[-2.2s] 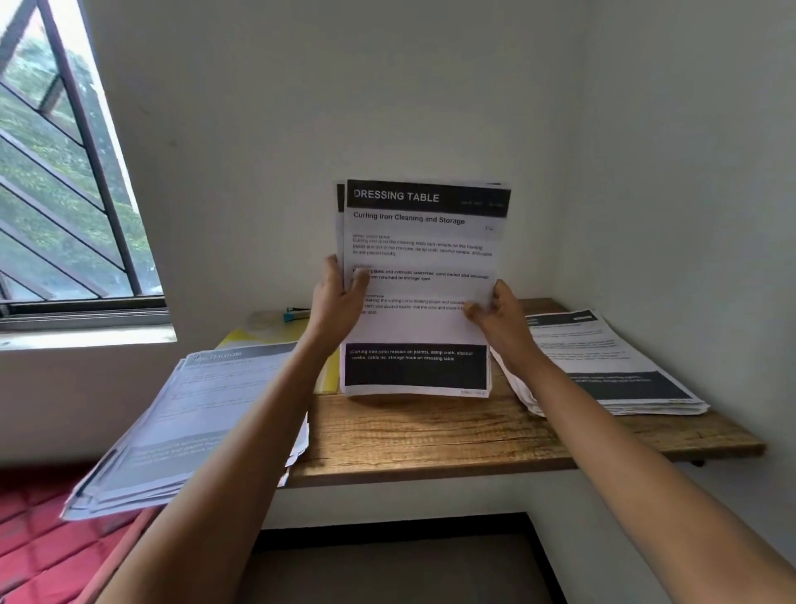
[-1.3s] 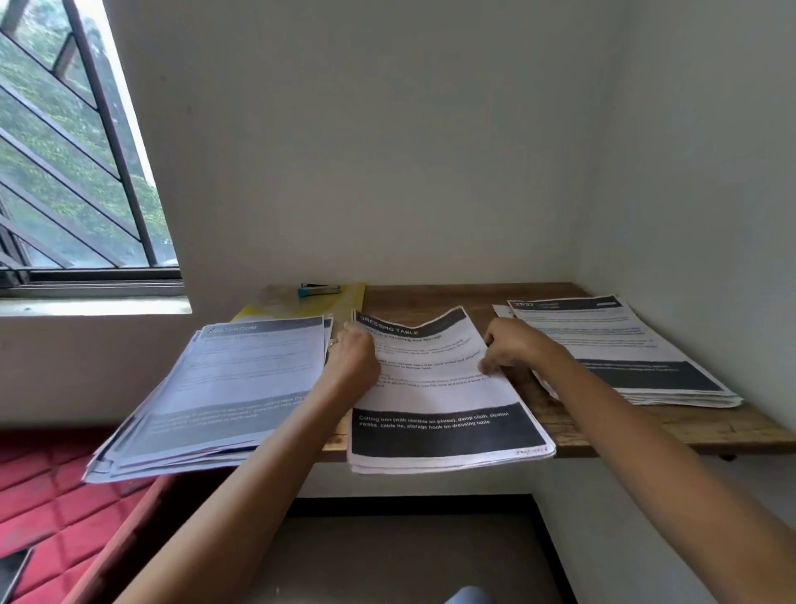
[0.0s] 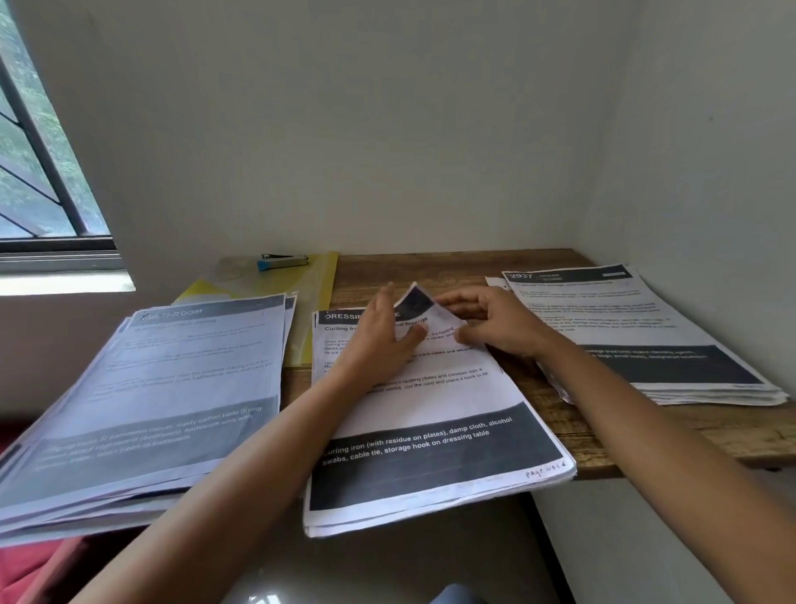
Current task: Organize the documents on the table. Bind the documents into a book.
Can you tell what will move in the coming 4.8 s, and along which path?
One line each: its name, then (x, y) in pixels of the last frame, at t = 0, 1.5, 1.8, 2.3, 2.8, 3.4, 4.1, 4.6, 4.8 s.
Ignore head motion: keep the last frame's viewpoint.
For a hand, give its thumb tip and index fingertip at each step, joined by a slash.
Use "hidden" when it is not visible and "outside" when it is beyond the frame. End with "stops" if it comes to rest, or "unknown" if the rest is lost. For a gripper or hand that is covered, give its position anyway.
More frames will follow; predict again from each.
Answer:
dressing table sheet with round stamps: hidden hidden (437, 300) (436, 297) (491, 319) (522, 201) (517, 158) (503, 119) (474, 189)
left hand: (426, 323)/(396, 283) (431, 338)/(416, 313) (432, 338)/(416, 312) (430, 337)/(415, 304) (415, 324)/(374, 276) (398, 293)/(375, 301) (347, 252)/(350, 266) (343, 250)/(353, 266) (315, 237)/(375, 262)
right hand: (457, 338)/(437, 300) (457, 299)/(444, 295) (446, 289)/(441, 288) (440, 292)/(440, 286) (462, 255)/(461, 250) (592, 63)/(584, 70) (623, 23)/(616, 33) (648, 44)/(644, 41) (567, 97)/(572, 92)

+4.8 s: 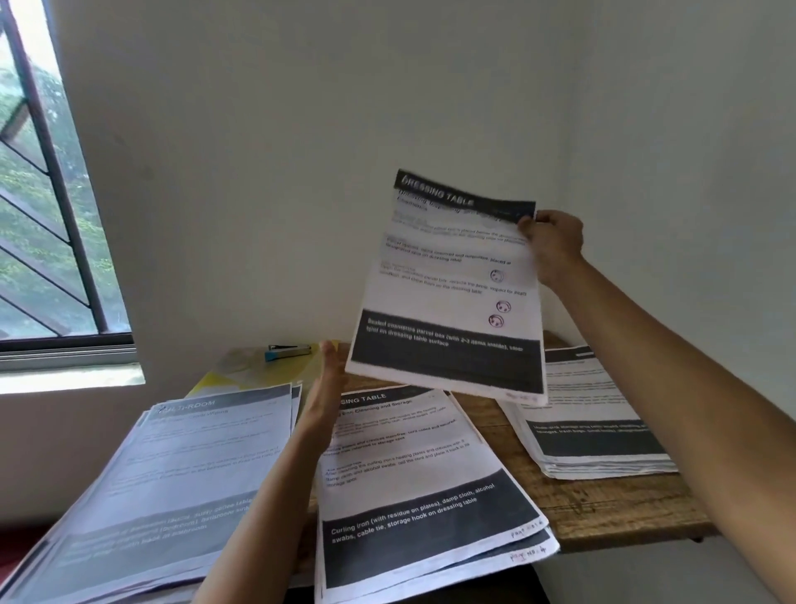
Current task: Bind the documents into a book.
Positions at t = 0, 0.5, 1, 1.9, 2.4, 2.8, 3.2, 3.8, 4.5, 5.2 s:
dressing table sheet with round stamps: (454, 289) (425, 437) (410, 485) (415, 487) stops
left hand: (325, 335)/(374, 353) (284, 326)/(303, 333) (400, 406)/(380, 374) (411, 430)/(389, 398) (435, 404)/(407, 382) (436, 404)/(409, 380) (432, 404)/(408, 373) (402, 379)/(400, 390) (405, 392)/(402, 395) (403, 387)/(399, 395)
right hand: (518, 222)/(522, 219) (441, 337)/(442, 337) (421, 386)/(414, 379) (432, 406)/(431, 383) (435, 403)/(433, 382) (443, 384)/(432, 378) (444, 386)/(424, 375) (448, 387)/(444, 378) (449, 389)/(446, 382) (450, 387)/(441, 374)

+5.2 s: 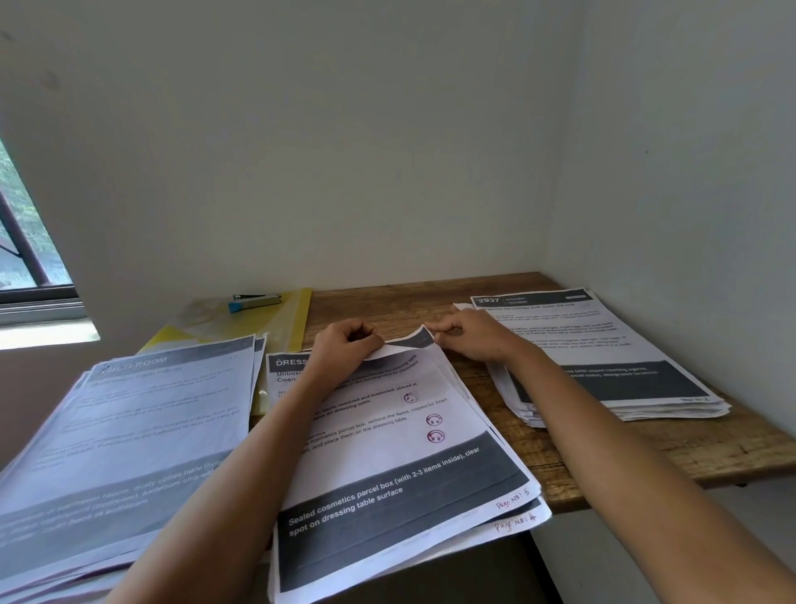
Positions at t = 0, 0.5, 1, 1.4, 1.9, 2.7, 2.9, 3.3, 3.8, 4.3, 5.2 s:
stack of printed sheets: (396, 455) (395, 453) (395, 450) (394, 447) (390, 444) (400, 524) (400, 524) (389, 447) (393, 442) (393, 436) (386, 459)
dressing table sheet with round stamps: (392, 451) (392, 449) (391, 445) (388, 439) (387, 437) (396, 524) (396, 524) (396, 524) hidden hidden hidden
living room printed sheet: (414, 339) (415, 338) (413, 310) (460, 360) (496, 286) (379, 425) (341, 462) (364, 471) (375, 460) (373, 452) (373, 487)
left hand: (379, 337)/(374, 346) (379, 336)/(377, 346) (354, 294)/(374, 321) (347, 287)/(367, 330) (343, 284)/(370, 311) (201, 270)/(246, 282) (250, 285)/(252, 294) (351, 356)/(330, 330) (365, 378)/(345, 345) (366, 373)/(342, 330) (339, 309)/(371, 345)
right hand: (432, 336)/(422, 322) (435, 334)/(421, 323) (432, 313)/(431, 319) (445, 316)/(451, 320) (528, 203)/(524, 205) (428, 272)/(433, 276) (391, 312)/(393, 308) (397, 354)/(404, 335) (398, 352)/(414, 345) (405, 348)/(404, 335) (429, 327)/(433, 324)

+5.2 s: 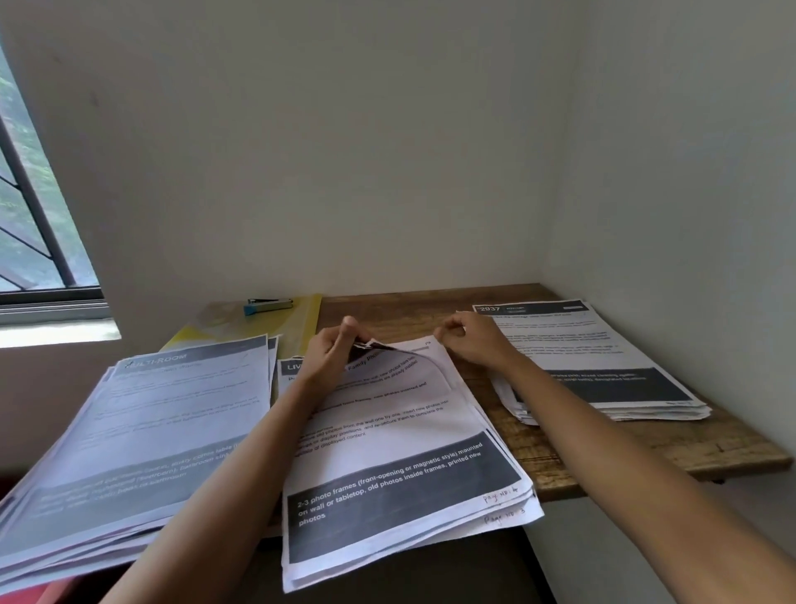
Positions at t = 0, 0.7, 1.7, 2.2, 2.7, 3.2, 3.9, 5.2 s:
stack of printed sheets: (392, 448) (392, 451) (408, 425) (408, 428) (364, 462) (409, 444) (412, 442) (415, 435)
living room printed sheet: (388, 442) (390, 441) (392, 446) (379, 488) (315, 527) (315, 527) (315, 527) hidden
mostly blank white sheet: (427, 346) (427, 338) (467, 317) (542, 200) (432, 395) (399, 450) (412, 436) (407, 441)
3800 kitchen printed sheet: hidden hidden hidden (497, 391) (486, 381) (476, 371) (455, 351) (511, 222)
left hand: (352, 311)/(380, 346) (364, 317)/(377, 348) (348, 305)/(360, 325) (331, 306)/(346, 320) (276, 289)/(333, 308) (352, 314)/(336, 330) (375, 365)/(350, 342) (369, 369)/(348, 340)
right hand: (433, 331)/(437, 329) (431, 341)/(436, 338) (484, 291)/(488, 274) (607, 161)/(615, 159) (448, 312)/(449, 305) (419, 339)/(423, 327) (446, 350)/(459, 352) (560, 150)/(560, 156)

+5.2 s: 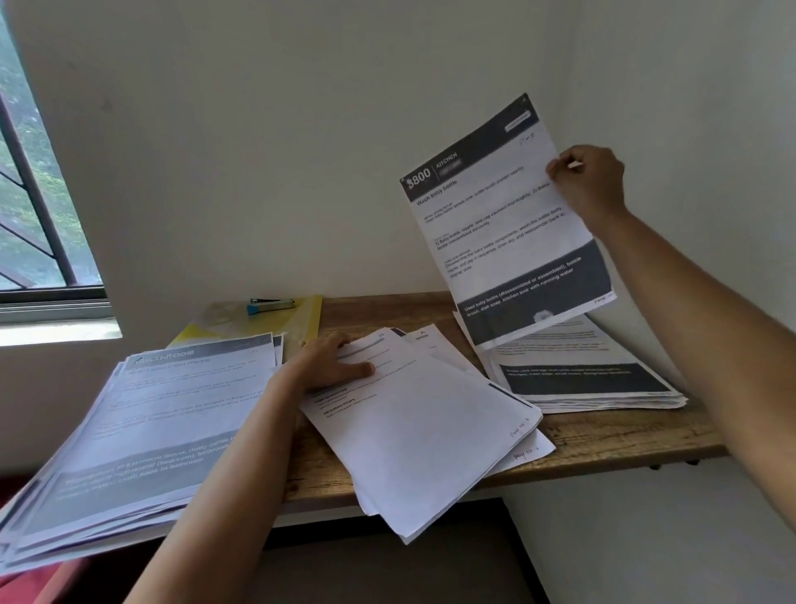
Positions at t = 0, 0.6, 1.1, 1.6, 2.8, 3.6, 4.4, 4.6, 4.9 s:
stack of printed sheets: (417, 426) (392, 459) (399, 450) (420, 435) (424, 417) (429, 412) (424, 399) (426, 417) (426, 424)
mostly blank white sheet: (417, 421) (369, 446) (369, 446) hidden hidden hidden hidden hidden hidden
3800 kitchen printed sheet: (507, 227) (442, 363) (424, 400) (424, 429) (427, 414) (432, 410) (427, 395) (428, 417) (429, 423)
white sheet with plain text: (442, 346) hidden hidden (448, 351) (479, 335) (512, 243) (481, 333) (480, 353) (377, 310)
left hand: (373, 364)/(351, 337) (306, 282)/(344, 313) (367, 321)/(349, 326) (365, 333)/(363, 340) (354, 322)/(358, 326) (353, 314)/(356, 321) (339, 305)/(343, 311) (345, 312)/(339, 310) (345, 317)/(343, 314)
right hand: (551, 162)/(551, 167) (459, 296)/(462, 304) (436, 327)/(440, 335) (445, 346)/(457, 354) (462, 308)/(475, 313) (523, 174)/(530, 158) (436, 301)/(425, 308) (420, 306)/(421, 327) (414, 351)/(418, 339)

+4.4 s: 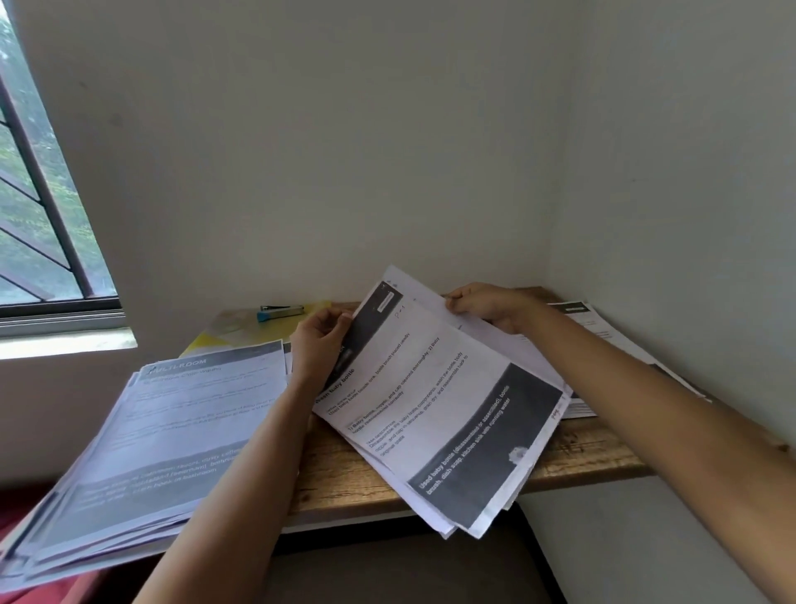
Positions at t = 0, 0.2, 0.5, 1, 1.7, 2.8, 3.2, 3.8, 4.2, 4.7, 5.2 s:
stack of printed sheets: (435, 405) (437, 423) (438, 430) (427, 435) (436, 437) (410, 283) (412, 314) (412, 428) (412, 428) (414, 438) (415, 441)
3800 kitchen printed sheet: (438, 401) (440, 423) (440, 430) (430, 435) (436, 437) (410, 283) (412, 314) (412, 428) (412, 428) (414, 438) (415, 441)
white sheet with plain text: (491, 336) (491, 357) (386, 316) hidden hidden hidden hidden hidden hidden hidden hidden
left hand: (347, 312)/(351, 318) (353, 318)/(348, 316) (353, 323)/(352, 321) (353, 312)/(343, 310) (376, 382)/(305, 360) (351, 239)/(334, 234) (335, 280)/(331, 273) (327, 365)/(318, 352) (392, 338)/(385, 332) (414, 350)/(401, 339) (411, 348)/(401, 340)
right hand: (445, 305)/(434, 312) (429, 310)/(431, 332) (424, 356)/(428, 344) (419, 366)/(445, 362) (452, 382)/(462, 367) (480, 242)/(478, 235) (468, 259)/(463, 256) (473, 340)/(476, 340) (441, 333)/(438, 331) (440, 340)/(430, 325) (443, 334)/(433, 322)

